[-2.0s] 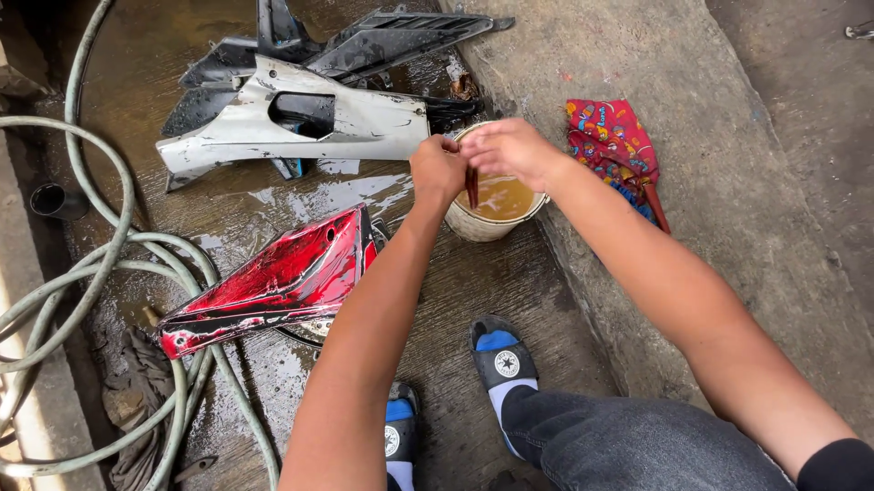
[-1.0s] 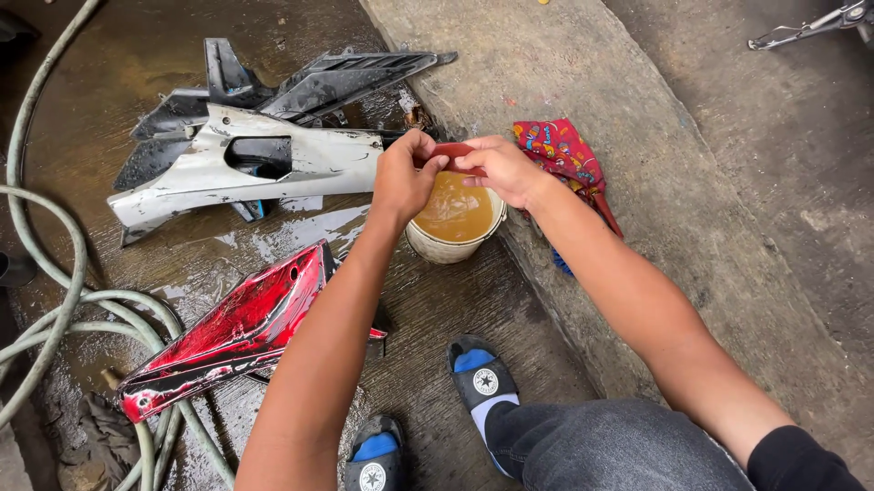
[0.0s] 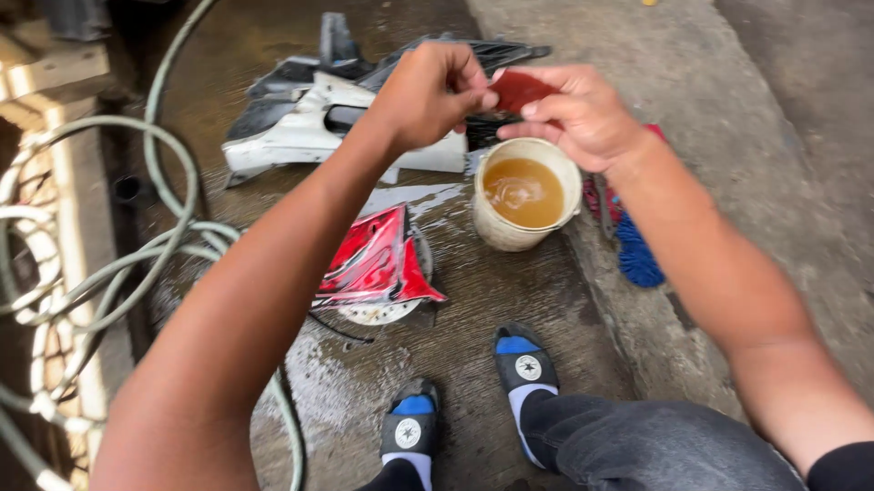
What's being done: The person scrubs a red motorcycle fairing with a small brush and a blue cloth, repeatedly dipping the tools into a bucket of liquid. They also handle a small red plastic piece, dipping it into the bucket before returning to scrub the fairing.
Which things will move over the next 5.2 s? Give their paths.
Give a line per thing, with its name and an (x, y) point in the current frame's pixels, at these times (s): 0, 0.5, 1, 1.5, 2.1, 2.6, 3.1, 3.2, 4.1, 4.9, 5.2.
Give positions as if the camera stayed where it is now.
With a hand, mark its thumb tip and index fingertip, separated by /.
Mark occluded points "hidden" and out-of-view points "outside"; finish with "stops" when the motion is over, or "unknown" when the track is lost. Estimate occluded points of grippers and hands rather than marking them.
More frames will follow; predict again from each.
small red sandpaper piece: (519, 91) (400, 204) (409, 260) (408, 270) (410, 265) (409, 253) (408, 241) (407, 274) (404, 268) (399, 262) (402, 273)
left hand: (489, 101)/(475, 105) (388, 255)/(370, 196) (415, 307)/(381, 217) (414, 309)/(391, 225) (405, 306)/(388, 225) stops
right hand: (533, 114)/(502, 81) (425, 211)/(383, 195) (436, 275)/(402, 271) (430, 291)/(404, 282) (430, 274)/(403, 278) (432, 258)/(401, 264) (431, 251)/(403, 253) (432, 273)/(406, 280) (426, 272)/(401, 278) (422, 270)/(400, 271) (422, 281)/(400, 282)

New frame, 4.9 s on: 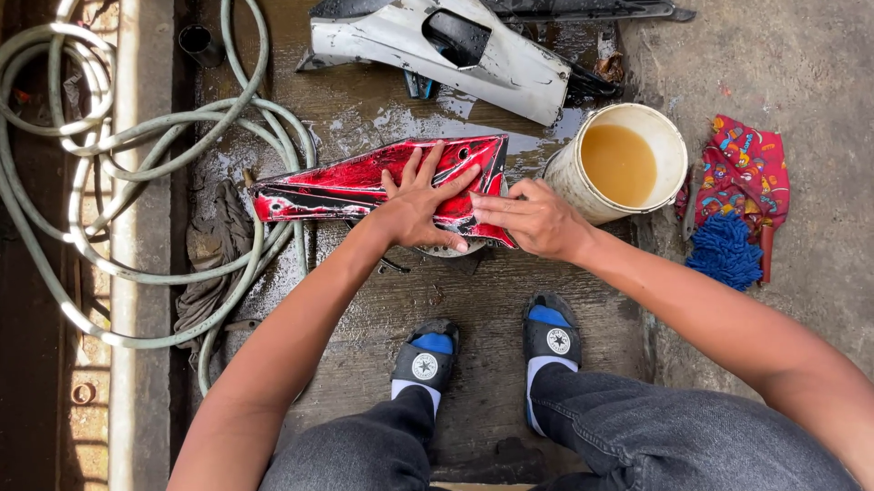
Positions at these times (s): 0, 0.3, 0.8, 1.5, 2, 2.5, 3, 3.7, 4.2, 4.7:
small red sandpaper piece: (478, 205) (475, 217) (495, 205) (491, 214) (490, 220) (493, 218) (497, 199) (501, 193) (498, 203) (500, 205)
right hand: (499, 219)/(475, 214) (494, 230)/(471, 225) (514, 219)/(488, 217) (517, 219)/(487, 224) (515, 226)/(489, 230) (514, 228)/(489, 228) (512, 211)/(489, 212) (521, 204)/(492, 203) (523, 214)/(491, 219) (522, 215)/(493, 220)

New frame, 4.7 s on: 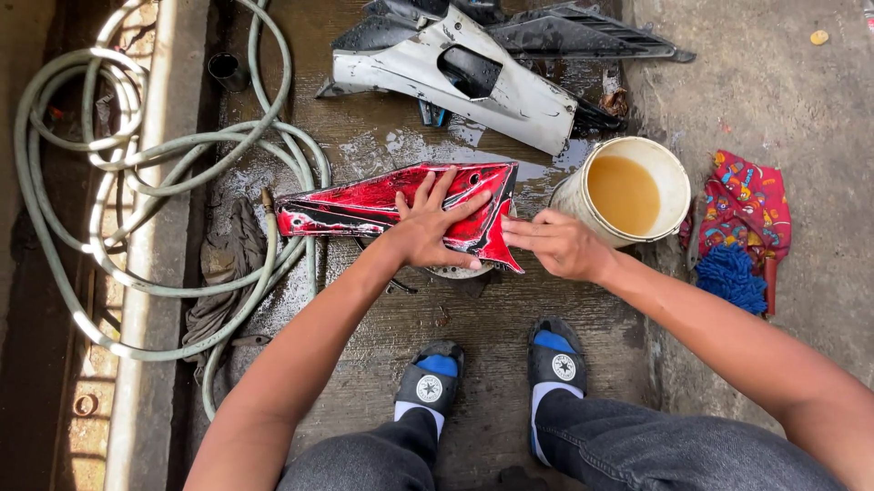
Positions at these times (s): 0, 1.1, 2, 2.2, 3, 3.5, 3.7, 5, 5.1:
small red sandpaper piece: (508, 226) (506, 215) (503, 230) (503, 235) (512, 198) (514, 201) (520, 192) (527, 197) (520, 197)
right hand: (529, 237)/(501, 241) (527, 230)/(497, 232) (529, 237)/(496, 240) (529, 241)/(494, 245) (533, 218)/(502, 207) (534, 219)/(503, 207) (540, 210)/(510, 197) (541, 182)/(533, 169) (530, 194)/(531, 175)

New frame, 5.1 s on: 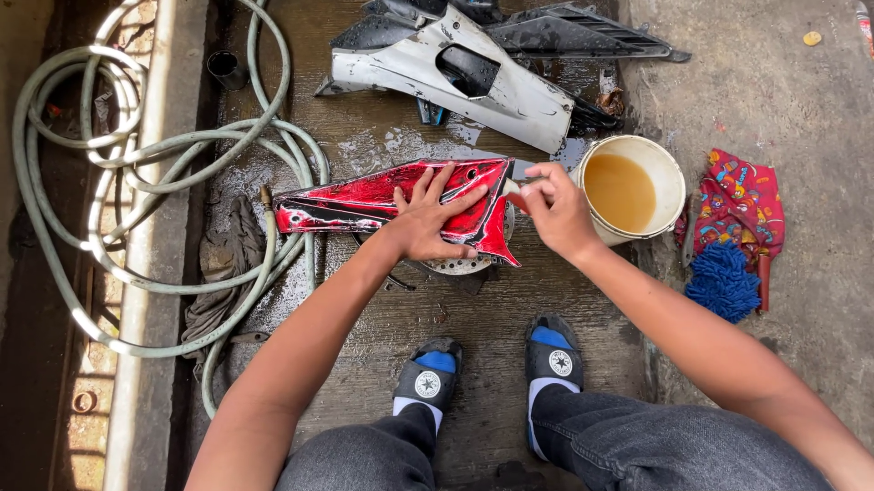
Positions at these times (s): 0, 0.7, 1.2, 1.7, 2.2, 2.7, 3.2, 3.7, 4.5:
right hand: (528, 191)/(528, 172) (511, 190)/(514, 191) (511, 185)/(512, 189) (514, 186)/(513, 189) (511, 188)/(512, 191) (508, 191)/(512, 194) (507, 191)/(509, 195) (508, 189)/(510, 194) (513, 182)/(515, 187)

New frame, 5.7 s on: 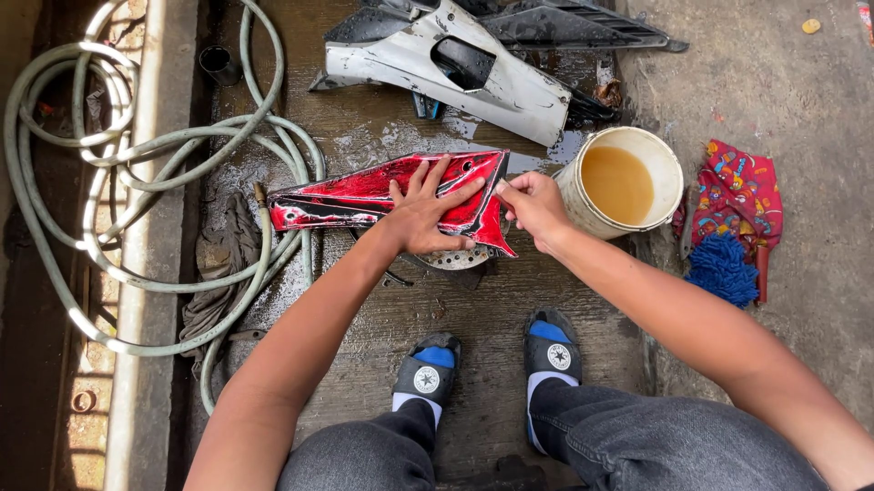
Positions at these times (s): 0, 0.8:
small red sandpaper piece: (501, 190) (494, 217)
right hand: (499, 185)/(508, 192) (493, 216)/(501, 216)

